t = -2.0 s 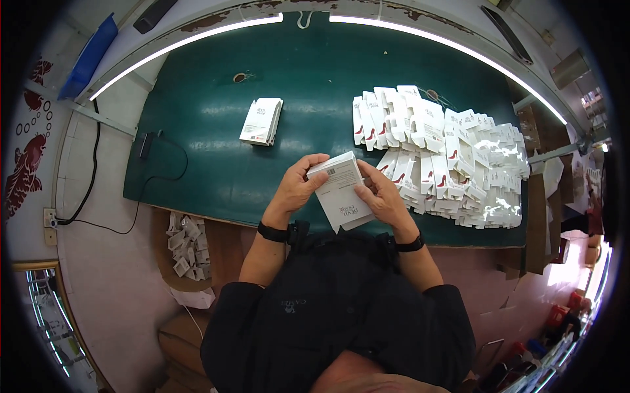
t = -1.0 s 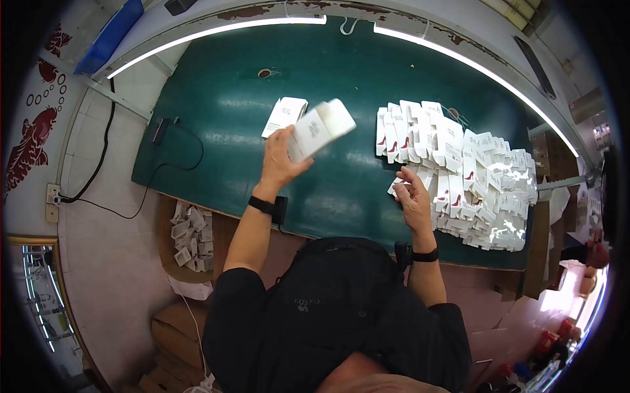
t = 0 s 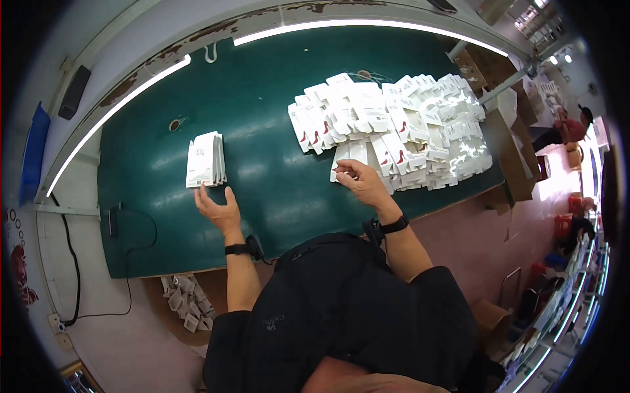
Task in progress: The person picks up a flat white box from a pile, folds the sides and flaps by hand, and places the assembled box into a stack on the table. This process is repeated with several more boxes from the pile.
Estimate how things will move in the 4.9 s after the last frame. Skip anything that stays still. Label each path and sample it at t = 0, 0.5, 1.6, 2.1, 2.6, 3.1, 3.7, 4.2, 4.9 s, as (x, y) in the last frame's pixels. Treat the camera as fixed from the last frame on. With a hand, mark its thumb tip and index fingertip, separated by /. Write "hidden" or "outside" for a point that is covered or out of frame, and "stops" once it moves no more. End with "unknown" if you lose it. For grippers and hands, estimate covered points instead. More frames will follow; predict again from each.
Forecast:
white printed carton box: (368, 105) (368, 105) (372, 101) (339, 127) (315, 203) (303, 190) (304, 173) (287, 182) (302, 198)
left hand: (229, 188)/(202, 185) (275, 213)/(268, 204) (268, 208)/(263, 202) (276, 191)/(264, 176) (309, 194)/(309, 173) (298, 181)/(276, 157) (317, 194)/(275, 160) (292, 185)/(274, 162) (289, 192)/(268, 167)
right hand: (340, 176)/(338, 165) (392, 141)/(401, 130) (381, 123)/(380, 114) (380, 130)/(377, 129) (328, 160)/(324, 162) (305, 195)/(302, 175) (304, 186)/(310, 162) (307, 193)/(302, 163) (314, 182)/(312, 154)

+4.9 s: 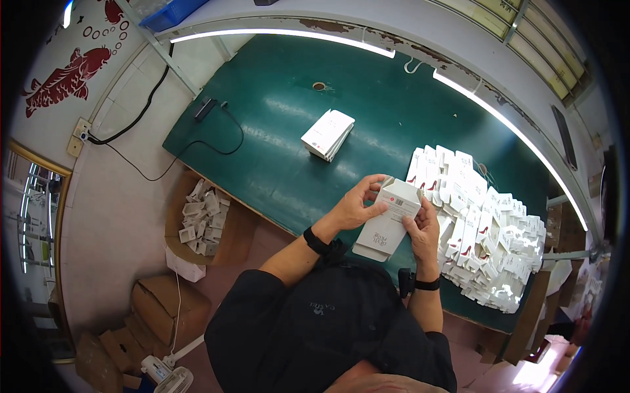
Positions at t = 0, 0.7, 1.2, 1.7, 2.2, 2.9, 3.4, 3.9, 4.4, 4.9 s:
white printed carton box: (388, 220) (380, 229) (381, 232) (382, 230) (387, 232) (384, 233) (384, 234) (384, 233) (384, 234) (379, 237)
left hand: (385, 207)/(383, 178) (381, 220)/(384, 194) (383, 228)/(385, 202) (385, 223)/(383, 199) (386, 219)/(384, 191) (383, 221)/(387, 197) (383, 223)/(391, 200) (385, 221)/(393, 199) (385, 218)/(393, 202) (381, 224)/(384, 215)
right hand: (406, 216)/(418, 195) (403, 219)/(416, 197) (405, 220)/(412, 205) (411, 216)/(420, 208) (410, 218)/(417, 208) (408, 214)/(409, 206) (408, 216)/(406, 209) (407, 216)/(402, 216) (407, 215)/(402, 212) (402, 220)/(399, 220)

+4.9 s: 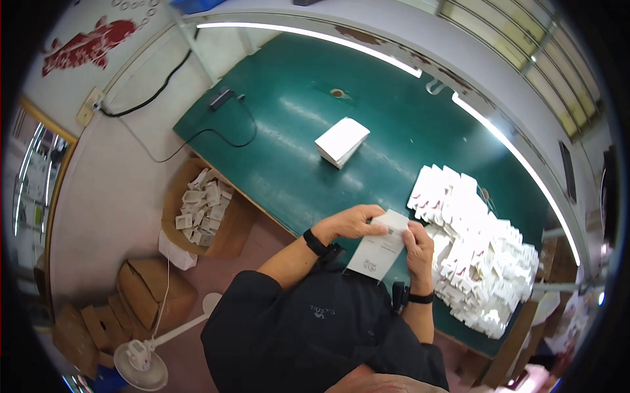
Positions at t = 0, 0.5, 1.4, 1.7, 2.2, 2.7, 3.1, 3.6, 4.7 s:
white printed carton box: (379, 246) (373, 241) (372, 244) (370, 220) (371, 243) (346, 128) (339, 131) (335, 132) (343, 126)
left hand: (384, 233)/(387, 225) (380, 223)/(383, 217) (379, 227)/(383, 216) (369, 202)/(370, 187) (355, 239)/(386, 216) (344, 151)/(328, 123) (345, 148)/(324, 124) (340, 173)/(329, 169) (356, 158)/(335, 153)
right hand: (404, 231)/(402, 232) (399, 229)/(403, 216) (394, 232)/(399, 220) (388, 237)/(395, 219) (390, 237)/(389, 229) (406, 232)/(408, 223) (403, 238)/(404, 228) (401, 238)/(402, 230) (396, 236)/(397, 228)

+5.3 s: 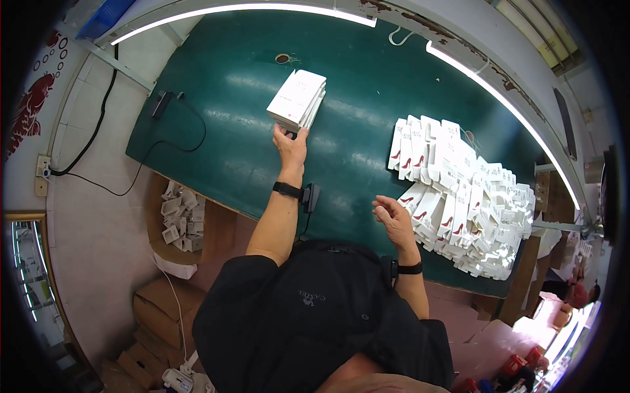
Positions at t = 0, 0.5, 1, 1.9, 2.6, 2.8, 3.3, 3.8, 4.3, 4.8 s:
white printed carton box: (296, 95) (297, 95) (291, 95) (271, 82) stops
stack of folded white boxes: (298, 104) (298, 104) (294, 105) (278, 93) stops
left hand: (303, 129)/(280, 127) (308, 132)/(298, 129) (330, 134)/(311, 119) (317, 121)/(304, 114) (425, 170)/(417, 162) (429, 166)/(419, 163) (435, 164)/(412, 146) (427, 161)/(415, 150) (419, 164)/(408, 157) (416, 162)/(404, 152)
right hand: (378, 208)/(377, 198) (380, 212)/(379, 203) (383, 215)/(382, 207) (378, 211)/(379, 204) (390, 221)/(390, 212) (395, 225)/(395, 216) (405, 232)/(403, 223) (410, 235)/(408, 226) (418, 232)/(417, 221) (441, 182)/(451, 179)

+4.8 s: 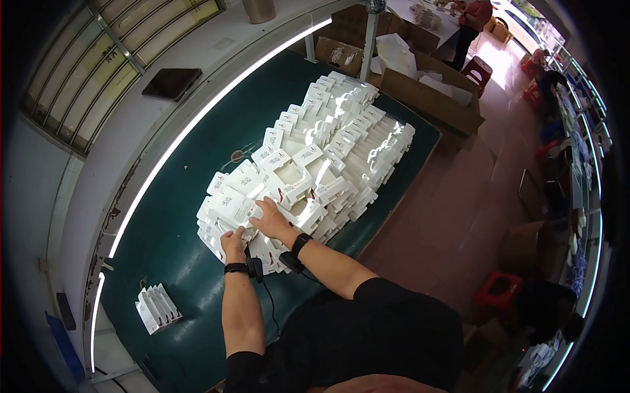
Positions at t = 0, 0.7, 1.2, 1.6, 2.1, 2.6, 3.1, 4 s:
white printed carton box: (234, 208) (233, 211) (239, 207) (224, 225) (198, 290) (198, 303) (200, 315) (211, 332)
left hand: (240, 226)/(232, 230) (240, 227)/(234, 233) (239, 224)/(240, 230) (225, 244)/(228, 242) (197, 299)/(202, 295) (195, 304)/(202, 301) (223, 311)/(183, 303) (220, 338)/(202, 309)
right hand: (251, 220)/(258, 201) (249, 220)/(255, 208) (258, 218)/(259, 212) (250, 226)/(250, 220) (221, 279)/(216, 273) (213, 291)/(199, 286) (206, 300)/(207, 297) (216, 316)/(210, 300)

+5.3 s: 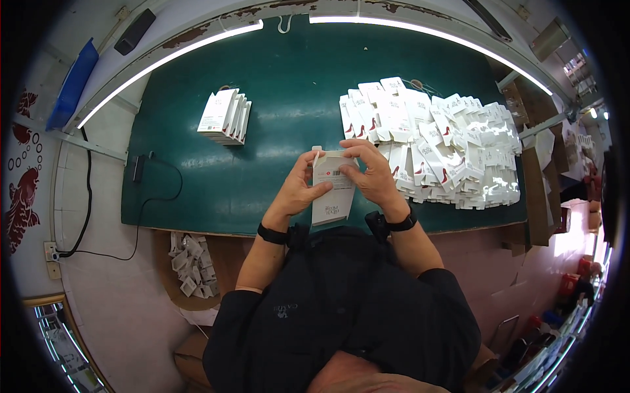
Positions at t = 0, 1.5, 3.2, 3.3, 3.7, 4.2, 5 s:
left hand: (331, 187)/(322, 151) (322, 180)/(303, 157) (321, 183)/(324, 171) (321, 183)/(324, 171) (320, 180)/(323, 167) (324, 180)/(327, 166) (322, 178)/(318, 162)
right hand: (344, 169)/(345, 156) (349, 165)/(353, 158) (339, 180)/(337, 173) (339, 180)/(337, 173) (340, 175)/(337, 171) (343, 174)/(339, 169) (339, 179)/(339, 166)

